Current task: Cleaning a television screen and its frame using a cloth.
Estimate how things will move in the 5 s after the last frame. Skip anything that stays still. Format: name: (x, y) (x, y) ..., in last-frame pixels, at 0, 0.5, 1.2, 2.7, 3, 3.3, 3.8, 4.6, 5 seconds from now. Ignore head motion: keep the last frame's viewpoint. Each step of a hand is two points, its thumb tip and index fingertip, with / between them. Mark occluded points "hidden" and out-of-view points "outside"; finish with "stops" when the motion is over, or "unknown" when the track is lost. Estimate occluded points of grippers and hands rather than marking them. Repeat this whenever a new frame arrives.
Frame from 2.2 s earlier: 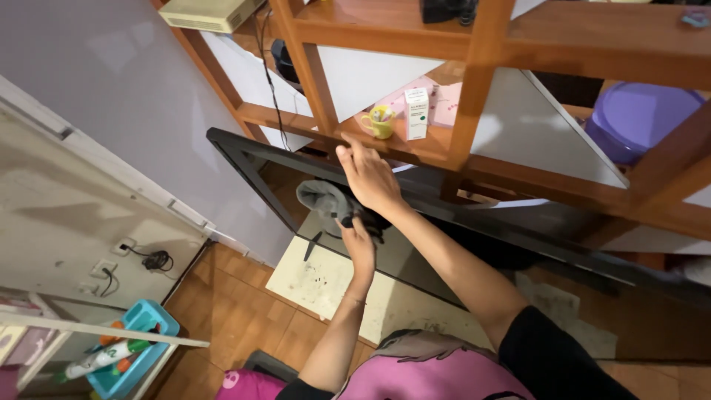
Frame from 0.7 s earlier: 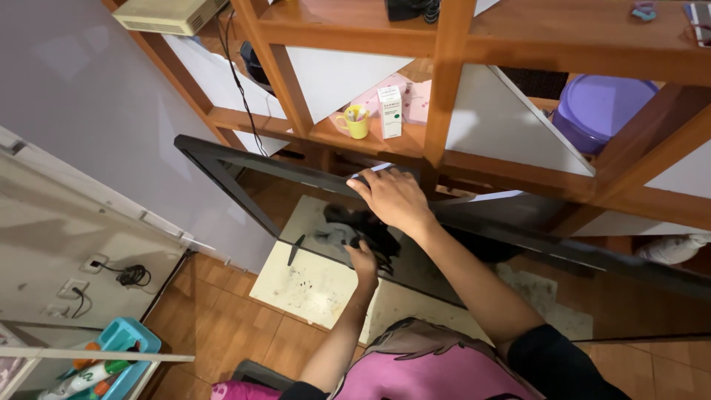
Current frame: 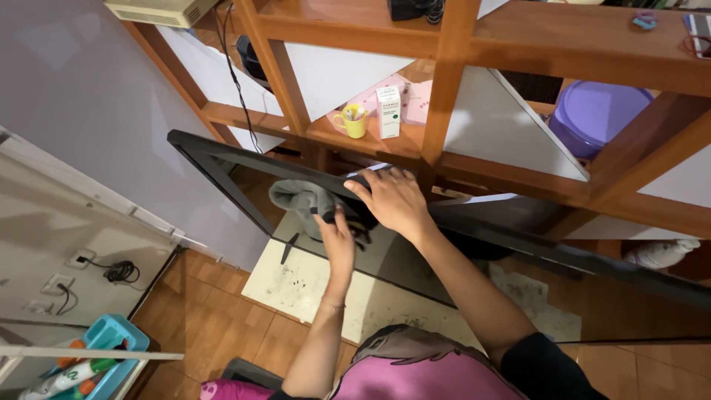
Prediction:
gray cleaning cloth: (306, 203) (347, 249) (308, 203) (377, 233) (375, 234) (304, 197) (383, 232) (356, 219) (306, 204)
left hand: (337, 208)/(324, 196) (367, 241)/(361, 244) (336, 208)/(329, 202) (415, 256)/(393, 237) (404, 254)/(383, 241) (341, 206)/(317, 201) (409, 270)/(406, 252) (384, 246)/(384, 239) (345, 211)/(320, 203)
right hand: (351, 187)/(365, 173) (350, 187)/(367, 176) (350, 189)/(367, 176) (408, 182)/(415, 173) (406, 177)/(415, 168) (409, 177)/(417, 170) (414, 172)/(418, 165) (412, 179)/(418, 170) (412, 178)/(418, 170)

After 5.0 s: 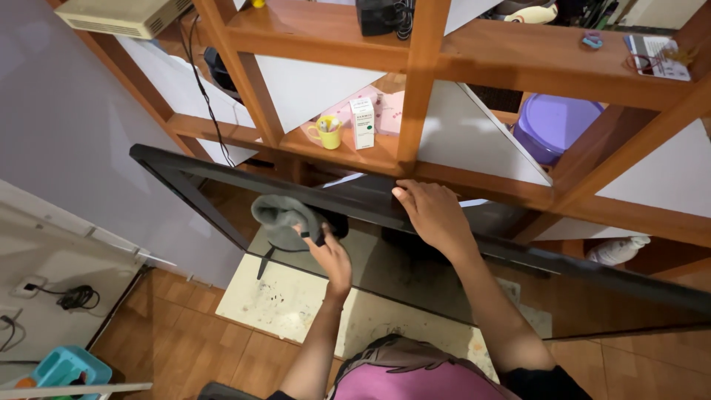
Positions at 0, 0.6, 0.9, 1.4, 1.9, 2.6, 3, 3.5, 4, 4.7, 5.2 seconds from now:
gray cleaning cloth: (287, 220) (335, 244) (325, 240) (352, 249) (330, 236) (338, 253) (357, 233) (335, 256) (307, 227) (295, 238) (351, 245)
left hand: (327, 226)/(301, 219) (375, 270)/(374, 256) (361, 247)/(342, 237) (392, 268)/(374, 251) (365, 247)/(362, 243) (369, 274)/(350, 254) (391, 256)/(386, 243) (371, 277)/(348, 258) (344, 237)/(321, 226) (325, 240)/(315, 233) (386, 269)/(380, 254)

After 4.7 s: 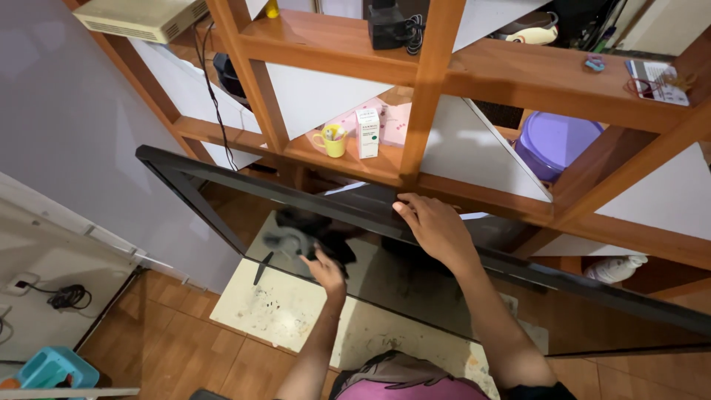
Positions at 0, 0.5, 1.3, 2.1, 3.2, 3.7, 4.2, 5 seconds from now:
gray cleaning cloth: (290, 243) (346, 253) (226, 226) (226, 234) (194, 204) (290, 241) (167, 188) (157, 164)
left hand: (320, 247)/(311, 240) (380, 279)/(374, 264) (254, 231)/(235, 231) (252, 239)/(239, 237) (234, 218)/(204, 209) (290, 272)/(297, 259) (212, 199)/(205, 188) (194, 199)/(166, 163)
right hand: (398, 206)/(403, 198) (401, 205)/(406, 194) (307, 213)/(310, 185) (234, 194)/(245, 169) (238, 192)/(249, 166) (228, 180)/(241, 158) (230, 177)/(244, 156) (243, 168)/(262, 140)

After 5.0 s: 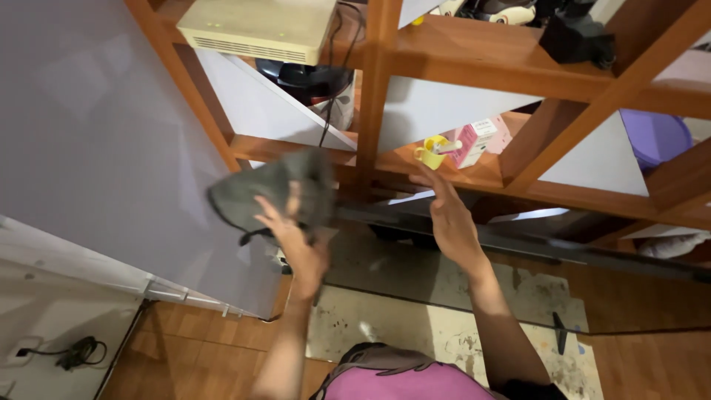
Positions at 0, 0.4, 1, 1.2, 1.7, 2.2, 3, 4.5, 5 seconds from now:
gray cleaning cloth: (276, 193) (311, 193) (253, 187) (303, 193) (252, 188) (352, 209) (365, 229) (287, 228) (299, 251)
left hand: (316, 229)/(289, 192) (355, 233)/(339, 191) (280, 196)/(265, 189) (346, 231)/(332, 210) (290, 206)/(261, 195) (378, 256)/(365, 218) (387, 270)/(385, 229) (336, 241)/(309, 229) (338, 271)/(325, 252)
right hand: (436, 200)/(422, 162) (433, 199)/(425, 161) (434, 197)/(426, 158) (432, 196)/(424, 158) (435, 196)/(427, 160) (430, 197)/(425, 162) (429, 201)/(422, 163) (399, 212)/(396, 188) (402, 211)/(395, 188)

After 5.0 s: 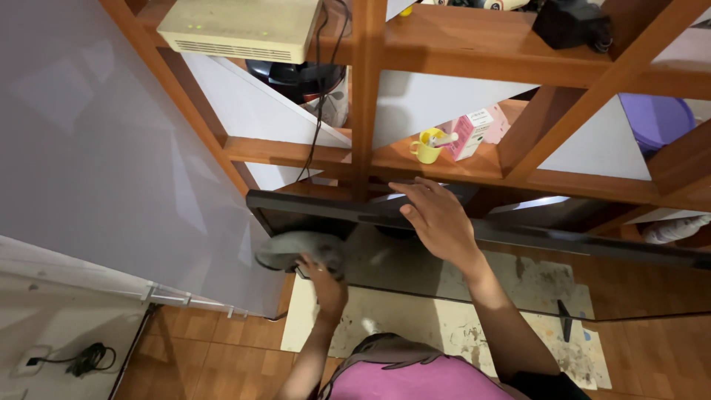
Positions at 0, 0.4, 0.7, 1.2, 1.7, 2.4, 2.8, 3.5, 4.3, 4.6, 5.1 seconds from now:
gray cleaning cloth: (301, 251) (358, 238) (295, 248) (358, 236) (273, 237) (351, 252) (256, 231) (364, 213) (449, 202) (377, 188) (481, 234)
left hand: (341, 269)/(327, 251) (375, 257)/(371, 241) (337, 265)/(317, 254) (384, 259)/(385, 245) (314, 242)/(293, 235) (366, 270)/(373, 259) (291, 231)/(279, 225) (415, 252)/(391, 207) (485, 238)/(466, 203) (412, 207)/(380, 203) (527, 259)/(526, 239)
right hand: (402, 207)/(394, 183) (404, 205)/(397, 183) (403, 204)/(396, 182) (407, 200)/(399, 173) (408, 202)/(400, 172) (411, 207)/(400, 175) (410, 208)/(401, 177) (545, 189)/(490, 158) (561, 176)/(556, 172) (554, 175)/(552, 169) (568, 170)/(549, 158)

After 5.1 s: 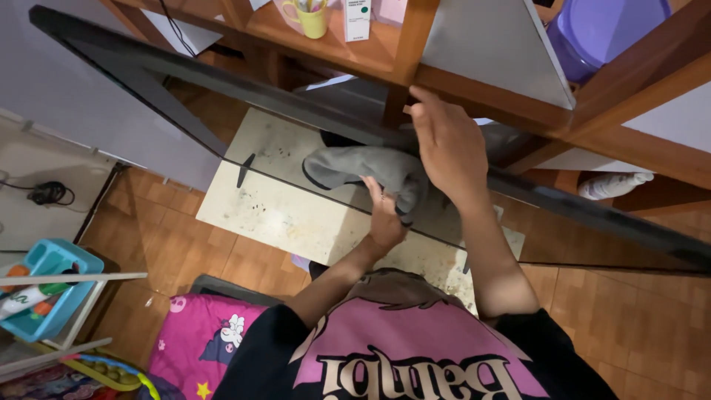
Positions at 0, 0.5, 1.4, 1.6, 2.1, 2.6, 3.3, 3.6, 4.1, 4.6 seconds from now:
gray cleaning cloth: (367, 170) (234, 119) (294, 144) (347, 149) (314, 179) (258, 131) (248, 174) (142, 142) (230, 185) (133, 141)
left hand: (410, 204)/(409, 183) (285, 136)/(272, 126) (335, 158)/(323, 146) (392, 189)/(374, 165) (343, 181)/(322, 174) (314, 147)/(290, 128) (266, 173)/(270, 167) (166, 140)/(166, 132) (238, 180)/(249, 178) (166, 149)/(177, 143)
right hand: (421, 105)/(418, 87) (406, 113)/(419, 92) (396, 111)/(410, 92) (401, 113)/(412, 97) (390, 115)/(400, 99) (385, 118)/(395, 103) (236, 145)/(229, 109) (135, 123)/(126, 80) (148, 137)/(148, 87) (150, 138)/(148, 91)

